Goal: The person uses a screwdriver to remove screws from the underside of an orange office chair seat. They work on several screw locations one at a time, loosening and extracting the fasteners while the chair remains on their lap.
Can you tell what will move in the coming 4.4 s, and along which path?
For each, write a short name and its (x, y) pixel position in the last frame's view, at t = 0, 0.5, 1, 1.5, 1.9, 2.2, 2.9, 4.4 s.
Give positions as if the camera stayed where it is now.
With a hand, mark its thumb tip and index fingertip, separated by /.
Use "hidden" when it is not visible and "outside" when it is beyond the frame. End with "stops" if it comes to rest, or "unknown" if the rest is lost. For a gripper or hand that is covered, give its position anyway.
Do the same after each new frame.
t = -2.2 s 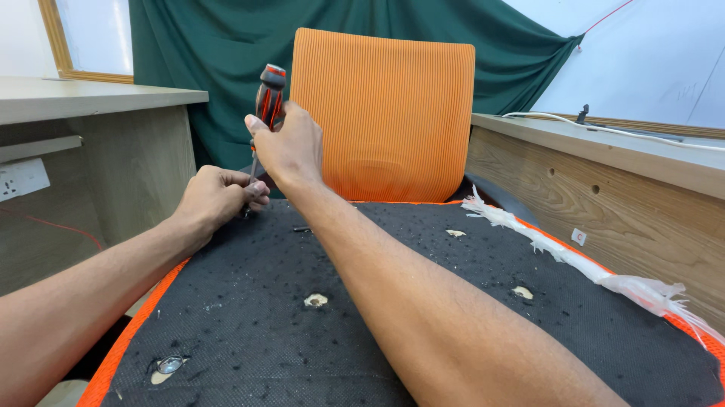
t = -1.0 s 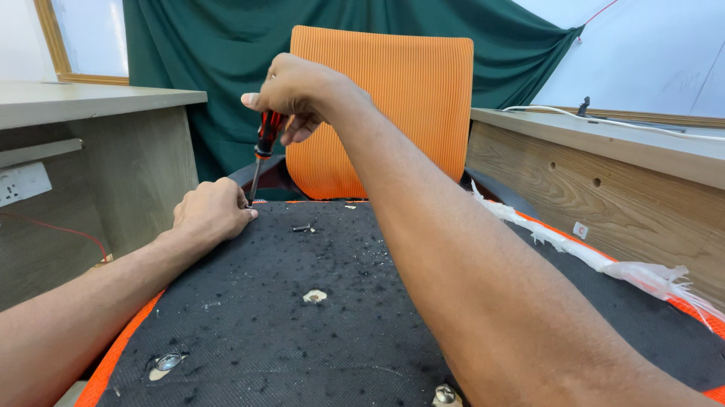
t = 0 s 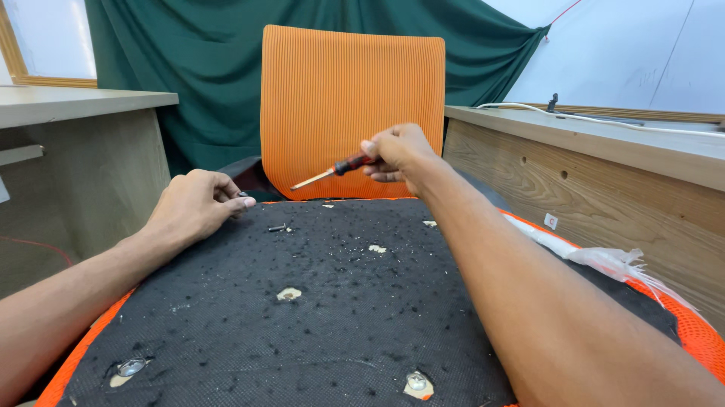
red and black screwdriver: (346, 167) (336, 204) (354, 211) (341, 214) (364, 228) (406, 219) (434, 225) (472, 220)
dark metal screw: (242, 196) (304, 225) (304, 231) (305, 238) (305, 243) (306, 232) hidden (301, 231)
dark metal screw: (278, 228) hidden hidden hidden (283, 246) (285, 244) hidden (299, 238)
left hand: (252, 205)/(238, 203) (303, 233)/(303, 228) (314, 230)/(315, 224) (316, 251)/(320, 251) (304, 218)/(293, 234) (307, 226)/(307, 226) (311, 245)/(304, 226) (197, 239)/(156, 278)
right hand: (364, 143)/(367, 147) (344, 222)/(348, 205) (364, 223)/(370, 212) (356, 224)/(362, 214) (380, 240)/(384, 226) (411, 222)/(422, 219) (441, 239)/(459, 231) (478, 229)/(496, 227)

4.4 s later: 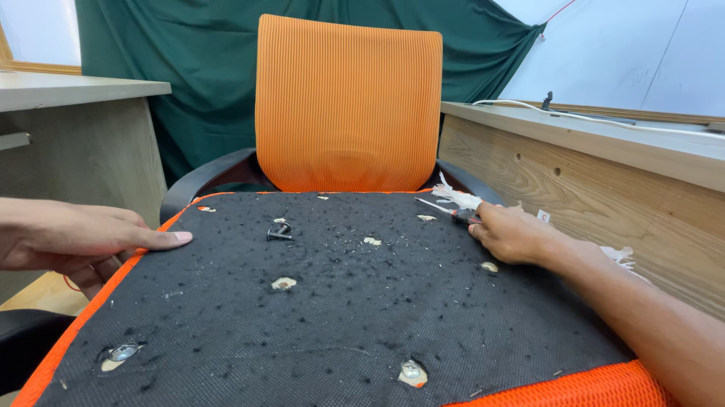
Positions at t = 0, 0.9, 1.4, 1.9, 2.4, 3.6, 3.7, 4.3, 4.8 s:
red and black screwdriver: (464, 217) (483, 174) (492, 199) (473, 188) (414, 196) (422, 170) (423, 173) (398, 189) (368, 191)
orange seat cushion with black underside: (351, 283) (332, 260) (335, 263) (332, 260) (334, 263) (332, 249) stops
left hand: (187, 236)/(145, 276) (190, 206)/(183, 230) (165, 239)/(150, 278) (177, 227)/(148, 237) (348, 301)/(358, 285) (283, 253)/(302, 257) (260, 237)/(291, 234) (297, 274)/(322, 266) (277, 265)/(287, 260)
right hand: (471, 227)/(488, 224) (485, 185)/(505, 198) (495, 205)/(518, 223) (472, 200)/(484, 215) (423, 194)/(434, 174) (397, 212)/(394, 215) (395, 216)/(394, 221) (359, 236)/(367, 238) (327, 231)/(332, 234)

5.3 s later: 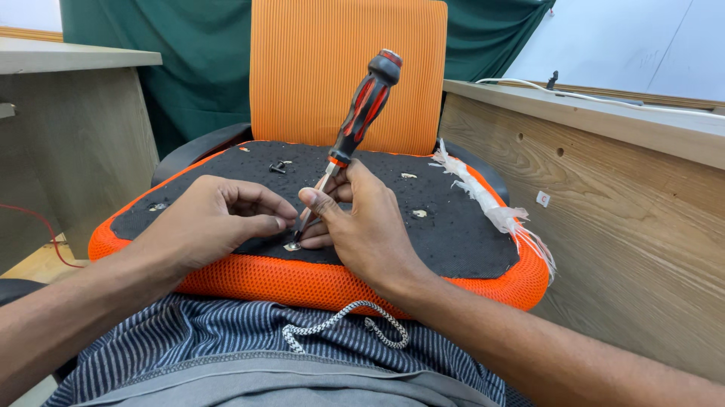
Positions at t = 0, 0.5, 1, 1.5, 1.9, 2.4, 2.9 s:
red and black screwdriver: (343, 149) (335, 148) (317, 136) (325, 134) (315, 132) (296, 123) (308, 111)
left hand: (282, 222)/(290, 220) (298, 235)/(310, 215) (298, 235)/(299, 215) (301, 239)/(296, 219) (292, 238)/(296, 222) stops
right hand: (303, 191)/(317, 193) (299, 192)/(313, 189) (291, 171)/(299, 189) (300, 113)/(298, 123) (284, 109)/(288, 140) (267, 110)/(281, 155) (273, 56)/(287, 96)

